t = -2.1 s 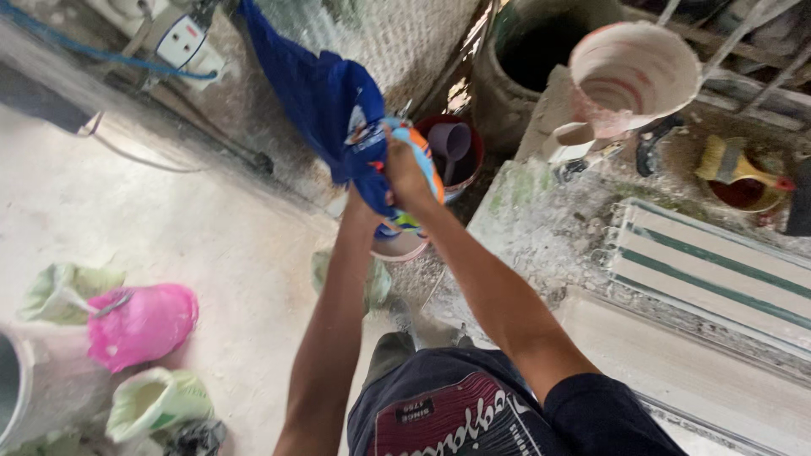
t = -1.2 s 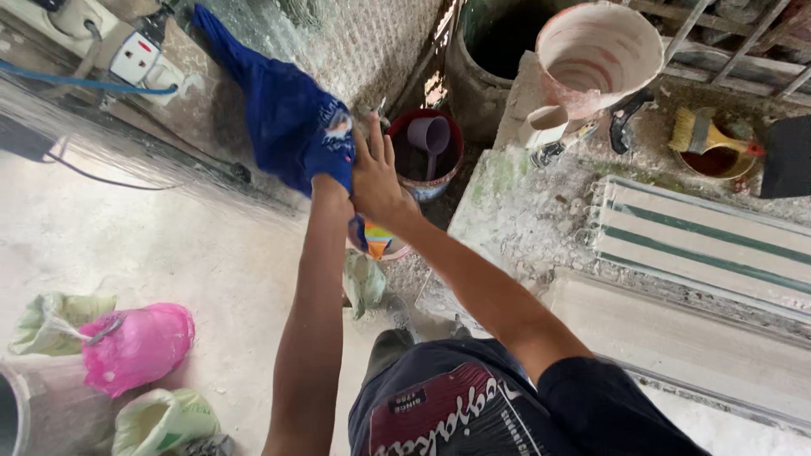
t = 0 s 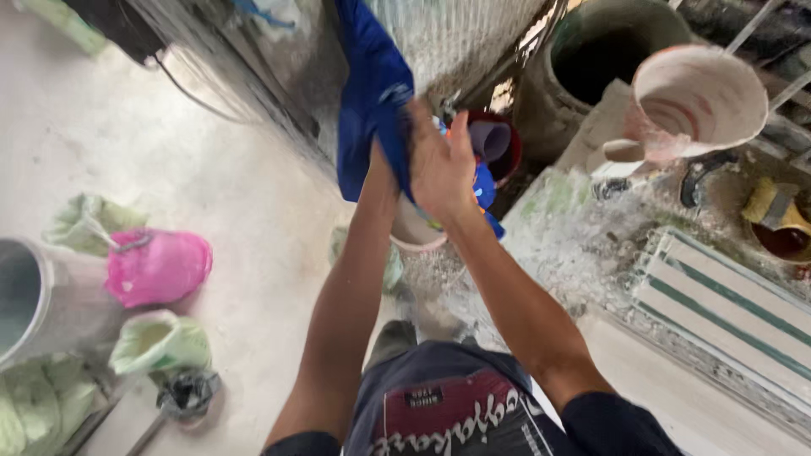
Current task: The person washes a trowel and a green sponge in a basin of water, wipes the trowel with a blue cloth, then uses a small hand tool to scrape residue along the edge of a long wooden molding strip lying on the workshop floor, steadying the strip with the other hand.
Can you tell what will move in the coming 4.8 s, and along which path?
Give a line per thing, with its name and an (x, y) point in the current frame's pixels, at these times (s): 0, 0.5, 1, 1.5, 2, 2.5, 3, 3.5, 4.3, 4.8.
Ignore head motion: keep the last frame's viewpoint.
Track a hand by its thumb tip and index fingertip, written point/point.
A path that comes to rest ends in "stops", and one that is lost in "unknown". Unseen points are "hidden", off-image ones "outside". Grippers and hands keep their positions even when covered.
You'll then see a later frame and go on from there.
blue patterned cloth: (378, 101) (416, 149) (404, 169) (343, 178) (350, 127) (389, 125) (370, 133) (367, 149) (346, 116) (346, 116)
scraper with black and yellow handle: (615, 187) (615, 187) (615, 187) (615, 187) (615, 187) (615, 187) (615, 187) (615, 187) (615, 187) (624, 218)
left hand: (378, 78)/(406, 75) (435, 181)/(449, 180) (434, 233)/(414, 227) (360, 188)/(351, 180) (380, 181)/(373, 169) (408, 197)/(410, 179) (403, 181)/(405, 177) (396, 292)/(400, 290) (429, 308)/(428, 303) (563, 294)/(555, 291)
right hand: (465, 114)/(403, 100) outside (410, 205)/(396, 209) (332, 242)/(319, 241) (350, 161)/(383, 172) (402, 117)/(388, 129) (384, 160)/(393, 154) (433, 290)/(439, 288) (644, 201)/(648, 178) (619, 240)/(618, 218)

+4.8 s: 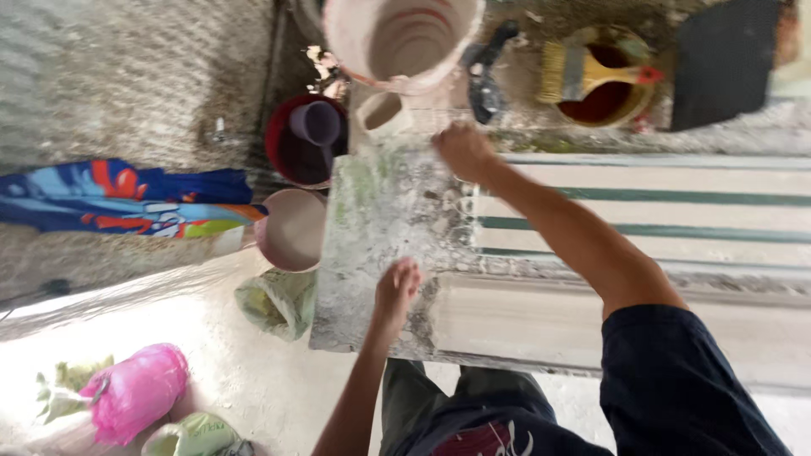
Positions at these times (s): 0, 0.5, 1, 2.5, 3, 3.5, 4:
scraper with black and yellow handle: (444, 142) (381, 247) (359, 296) (373, 303) stops
scraper with wooden handle: hidden hidden (660, 83) (377, 320) (365, 289) (370, 312) (372, 314)
left hand: (413, 263)/(415, 257) (399, 247)/(399, 244) (375, 310)/(371, 303) (386, 311)/(395, 315) (384, 311)/(399, 316) (382, 313)/(393, 316) (389, 315)/(390, 310)
right hand: (455, 164)/(443, 142) (567, 155)/(565, 155) (649, 102)/(657, 105) (366, 327)/(371, 307) (371, 325)/(377, 299) (367, 329)/(376, 315) (371, 330)/(373, 311)

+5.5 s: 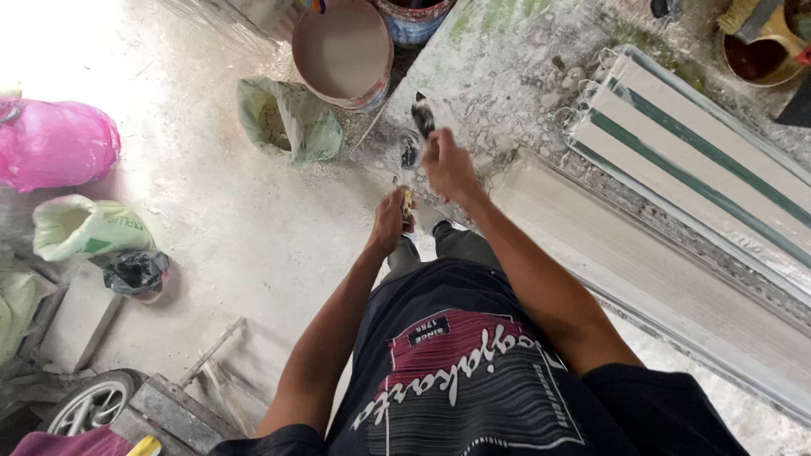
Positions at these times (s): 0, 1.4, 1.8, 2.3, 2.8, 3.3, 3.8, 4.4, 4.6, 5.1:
scraper with black and yellow handle: (407, 177) (413, 171) (411, 170) (410, 176) (406, 173) (387, 180) (385, 184) (401, 179) (406, 181) (408, 177)
scraper with wooden handle: (426, 124) (421, 170) (417, 160) (420, 157) (415, 180) (420, 161) (409, 181) (417, 169) (427, 165) (424, 162)
left hand: (400, 183)/(412, 194) (408, 177)/(426, 200) (409, 179)/(422, 204) (405, 180)/(420, 201) (398, 179)/(412, 199) (384, 189)/(375, 207) (381, 195)/(374, 212) (399, 200)/(393, 207) (404, 198)/(396, 204) (413, 194)/(407, 206)
right hand: (424, 153)/(431, 136) (411, 192)/(416, 159) (409, 196)/(414, 162) (417, 184)/(419, 159) (410, 195)/(413, 162) (414, 171)/(417, 183) (416, 189)/(412, 200) (421, 186)/(429, 187) (429, 179)/(434, 182) (428, 175)/(435, 179)

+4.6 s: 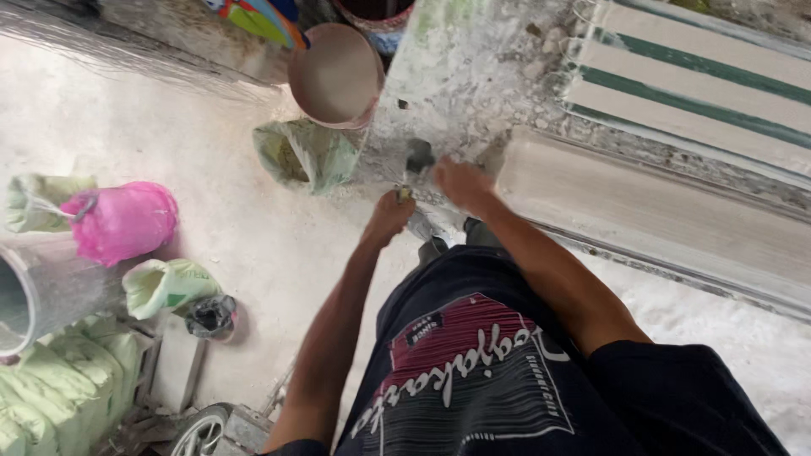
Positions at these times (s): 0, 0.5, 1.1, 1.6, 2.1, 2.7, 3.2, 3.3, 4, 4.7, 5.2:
scraper with black and yellow handle: (409, 180) (410, 176) (410, 179) (402, 175) (405, 161) (397, 169) (395, 171) (396, 174) (406, 173) (403, 175) (399, 166)
scraper with wooden handle: (428, 160) (424, 157) (424, 166) (415, 159) (431, 135) (415, 148) (409, 147) (407, 163) (415, 157) (414, 154) (397, 136)
left hand: (411, 198)/(405, 205) (419, 191)/(416, 205) (417, 188)/(415, 196) (405, 167)/(415, 173) (398, 159)/(410, 170) (387, 166)/(407, 172) (386, 173)/(406, 175) (387, 172)/(409, 176) (402, 161)/(413, 174) (396, 169)/(413, 177) (395, 165)/(413, 169)
right hand: (432, 173)/(440, 174) (429, 169)/(439, 171) (425, 181)/(437, 175) (418, 165)/(427, 160) (430, 149)/(441, 149) (415, 158)/(430, 156) (416, 162)/(429, 159) (413, 171)/(422, 162) (421, 157)/(436, 157) (415, 162)/(429, 156) (405, 148)/(419, 144)

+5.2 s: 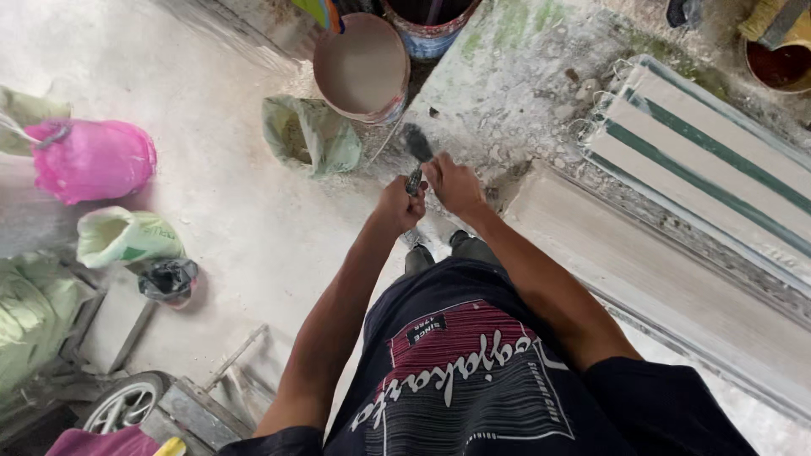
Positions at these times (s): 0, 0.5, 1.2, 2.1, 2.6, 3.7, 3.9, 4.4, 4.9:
scraper with black and yellow handle: (416, 177) (414, 168) (406, 183) (405, 184) (404, 178) (441, 145) (441, 148) (430, 177) (475, 194)
scraper with wooden handle: (422, 149) (448, 159) (416, 171) (424, 163) (418, 165) (714, 135) (807, 131) outside hidden
left hand: (411, 176)/(428, 183) (404, 167)/(422, 170) (401, 171)/(409, 184) (396, 177)/(412, 185) (400, 182)/(409, 184) (413, 161)/(429, 186) (421, 162)/(436, 183) (429, 210)/(432, 215) (475, 237)/(477, 235)
right hand: (428, 162)/(441, 161) (450, 170)/(462, 171) (425, 183)/(438, 184) (420, 179)/(433, 178) (417, 174)/(432, 172) (675, 158)/(695, 158) (766, 147)/(788, 144) (805, 101)/outside (491, 204)/(492, 186)

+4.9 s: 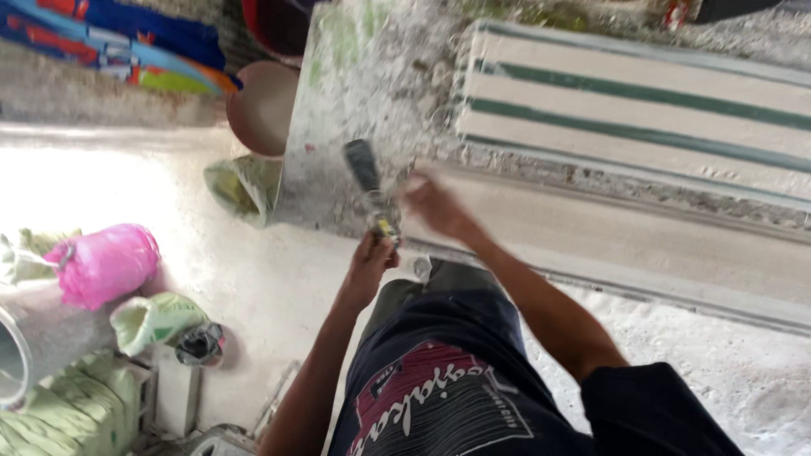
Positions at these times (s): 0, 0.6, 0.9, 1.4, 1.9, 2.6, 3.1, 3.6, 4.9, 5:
scraper with black and yellow handle: (375, 200) (439, 248) (502, 240) (406, 220) (400, 215) (467, 240) (441, 240) (496, 241) (466, 286) (468, 301)
left hand: (388, 241)/(393, 238) (433, 315)/(430, 298) (439, 295)/(435, 283) (433, 281)/(428, 271) (416, 283)/(413, 273) (412, 279)/(411, 269) (406, 282)/(406, 271) (395, 295)/(398, 284) (437, 246)/(449, 216) (427, 256)/(452, 223)
right hand: (405, 201)/(405, 181) (441, 255)/(448, 245) (496, 249)/(504, 238) (404, 228)/(411, 222) (398, 226)/(407, 217) (467, 256)/(457, 231) (435, 255)/(427, 229) (491, 251)/(495, 238) (460, 299)/(466, 275) (469, 303)/(479, 289)

